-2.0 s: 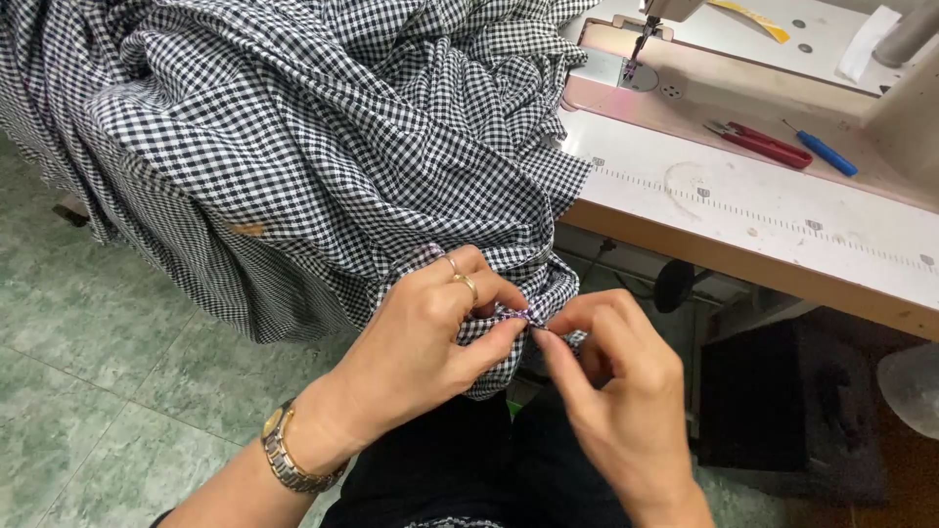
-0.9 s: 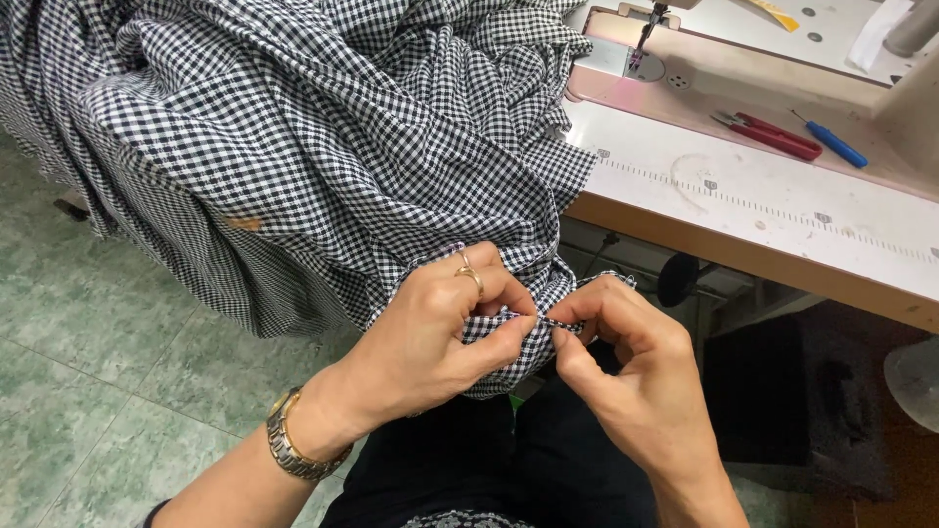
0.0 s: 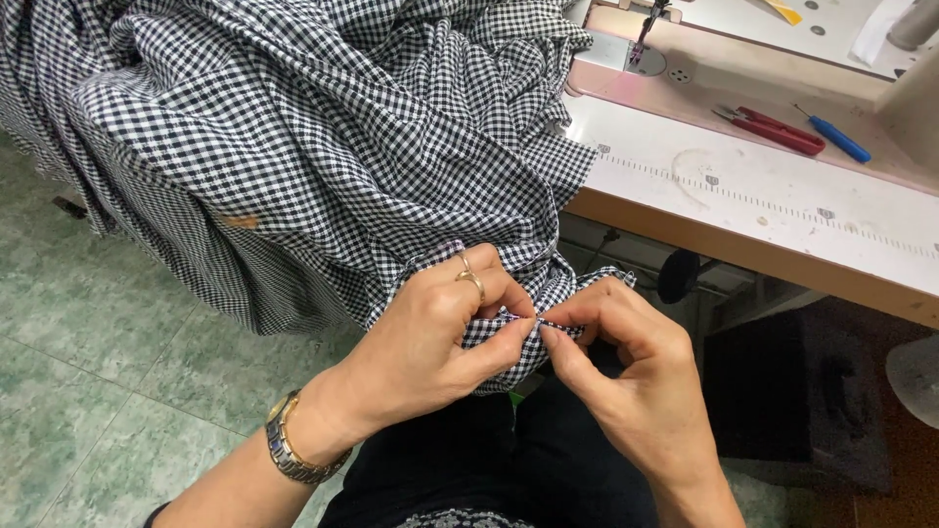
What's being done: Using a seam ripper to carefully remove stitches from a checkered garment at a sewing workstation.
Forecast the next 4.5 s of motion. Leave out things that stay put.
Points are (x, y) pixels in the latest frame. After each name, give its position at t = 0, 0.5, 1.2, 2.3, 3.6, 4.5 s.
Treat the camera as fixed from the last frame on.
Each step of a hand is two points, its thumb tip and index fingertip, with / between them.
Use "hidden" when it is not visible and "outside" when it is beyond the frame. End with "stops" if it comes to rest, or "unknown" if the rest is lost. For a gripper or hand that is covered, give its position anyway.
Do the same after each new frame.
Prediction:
black-and-white checkered garment: (323, 158) (322, 159) (324, 161) (328, 160) (330, 157) (366, 133)
left hand: (529, 324)/(525, 320) (520, 336)/(495, 317) (513, 335)/(499, 323) (501, 341)/(504, 320) (480, 382)/(455, 382) (564, 249)/(578, 169)
right hand: (544, 333)/(544, 333) (540, 333)/(547, 330) (535, 332)/(543, 347) (559, 334)/(535, 329) (568, 304)/(572, 310) (714, 270)/(715, 268)

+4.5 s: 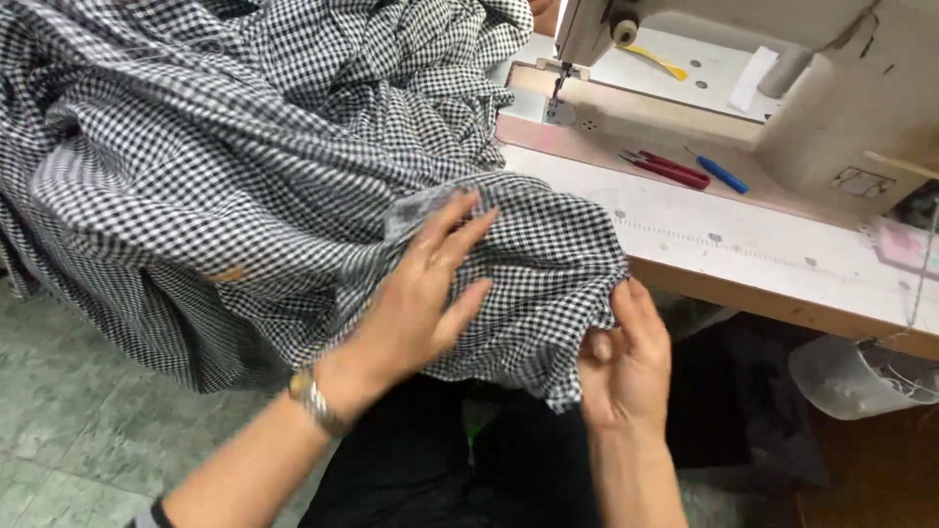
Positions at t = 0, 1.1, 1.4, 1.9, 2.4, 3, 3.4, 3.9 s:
black-and-white checkered garment: (301, 191) (299, 205) (297, 213) (301, 225) (298, 223) (303, 212) (298, 205) (293, 218)
left hand: (488, 283)/(491, 215) (467, 397)/(449, 348) (472, 418)/(445, 344) (481, 474)/(451, 429) (430, 405)/(412, 408) (455, 412)/(442, 403) (327, 380)/(299, 378) (351, 387)/(338, 376)
right hand: (615, 291)/(617, 290) (563, 342)/(568, 336) (596, 329)/(601, 327) (598, 325)/(600, 329) (596, 330)/(600, 330) (589, 333)/(593, 329) (546, 348)/(554, 344) (490, 375)/(495, 370)

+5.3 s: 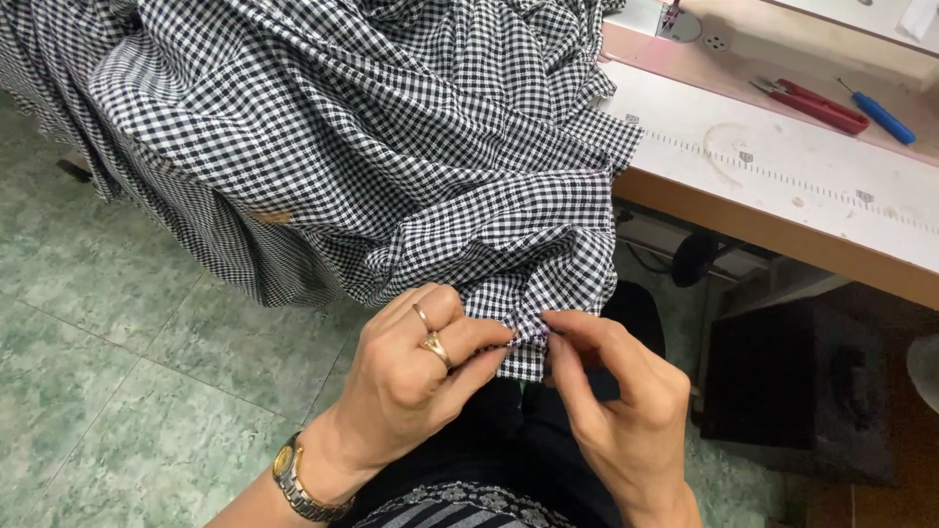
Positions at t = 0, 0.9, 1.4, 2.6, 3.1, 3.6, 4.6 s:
black-and-white checkered garment: (364, 155) (383, 147) (412, 140) (392, 139) (400, 144) (378, 149) (369, 153)
left hand: (506, 336)/(501, 334) (552, 336)/(553, 317) (580, 340)/(588, 324) (579, 354)/(582, 332) (605, 353)/(599, 311) (585, 334)/(583, 321) (569, 336)/(562, 323)
right hand: (554, 338)/(548, 318) (594, 338)/(583, 337) (602, 345)/(604, 335) (629, 342)/(615, 347) (619, 340)/(623, 342) (603, 336)/(613, 338) (591, 328)/(599, 327)

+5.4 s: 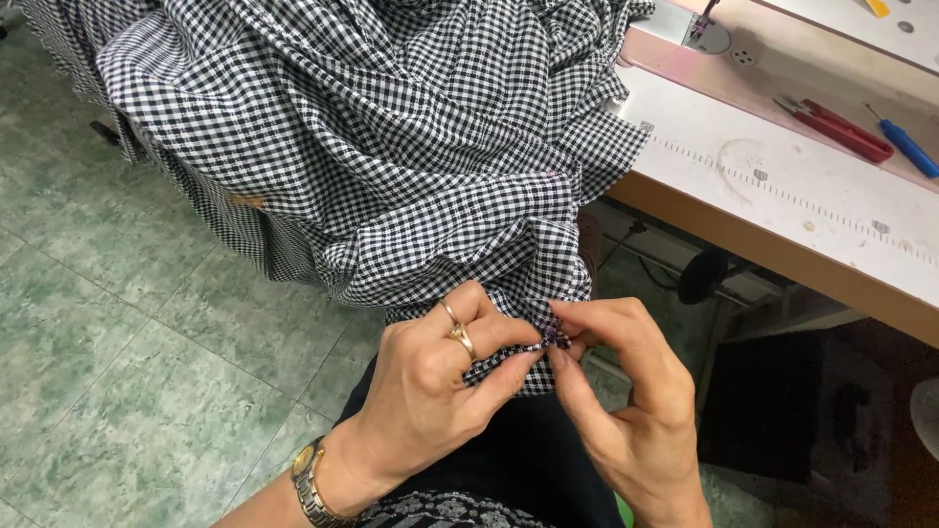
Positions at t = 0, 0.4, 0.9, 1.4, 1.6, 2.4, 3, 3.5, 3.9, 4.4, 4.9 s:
left hand: (533, 347)/(530, 333) (529, 348)/(513, 337) (514, 346)/(498, 339) (517, 346)/(499, 340) (514, 346)/(498, 339) (542, 348)/(581, 338) (531, 348)/(529, 345) (528, 350)/(537, 326) (522, 349)/(546, 334) (513, 345)/(510, 328) (523, 376)/(507, 352)
right hand: (554, 349)/(555, 310) (565, 342)/(562, 332) (573, 349)/(573, 313) (606, 342)/(603, 336) (568, 363)/(585, 349) (561, 361)/(565, 357) (559, 368)/(569, 359) (557, 384)/(579, 352) (553, 372)/(562, 348) (554, 370)/(560, 355) (551, 373)/(575, 373)

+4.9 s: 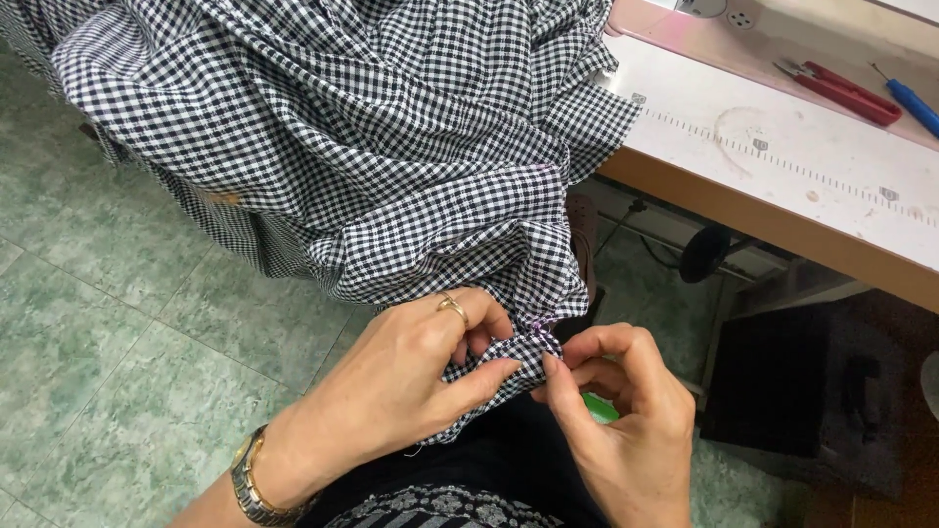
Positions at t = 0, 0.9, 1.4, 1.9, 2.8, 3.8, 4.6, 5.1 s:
black-and-white checkered garment: (337, 151) (341, 154) (342, 151) (343, 150) (345, 157) (358, 189) (396, 192) (418, 197)
left hand: (515, 366)/(498, 343) (817, 467)/(806, 448) unknown
right hand: (545, 361)/(569, 361) (568, 360)/(565, 355) (586, 358)/(569, 348) (556, 371)/(560, 360) (547, 385)/(554, 349) (740, 438)/(746, 425) (651, 397)/(653, 373) (669, 418)/(659, 417)

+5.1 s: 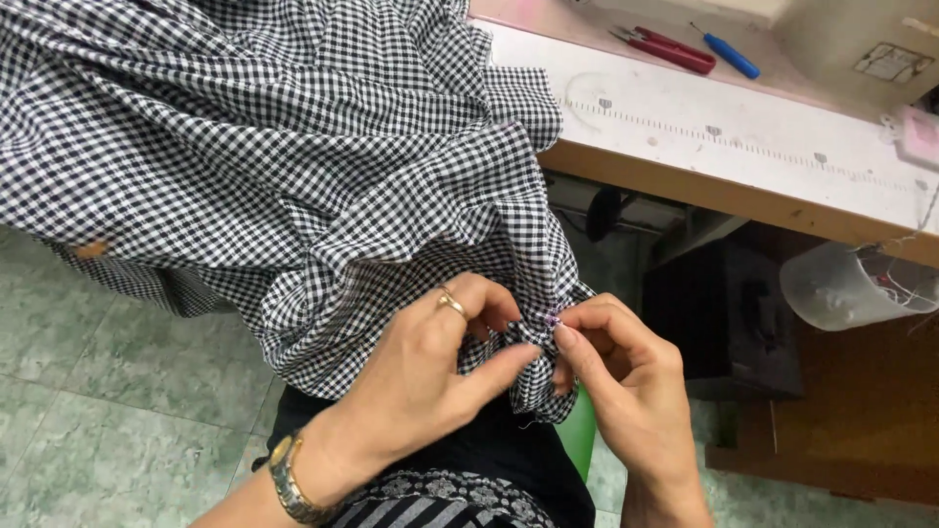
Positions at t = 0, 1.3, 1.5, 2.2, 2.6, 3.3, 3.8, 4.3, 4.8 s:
black-and-white checkered garment: (276, 164) (276, 168) (277, 169) (279, 168) (279, 169) (279, 169) (283, 168) (275, 161) (261, 151)
left hand: (528, 351)/(509, 323) (513, 358)/(512, 355) (509, 353)/(510, 347) (512, 352)/(518, 336) (524, 360)/(518, 332) (528, 375)/(522, 334) (517, 324)/(574, 302) (488, 282)/(536, 269) (477, 279)/(524, 261)
right hand: (559, 333)/(553, 335) (574, 331)/(565, 330) (573, 332)/(565, 330) (572, 336)/(564, 329) (571, 339)/(559, 332) (569, 341)/(555, 332) (558, 352)/(554, 338) (562, 336)/(554, 319) (552, 328)/(540, 316)

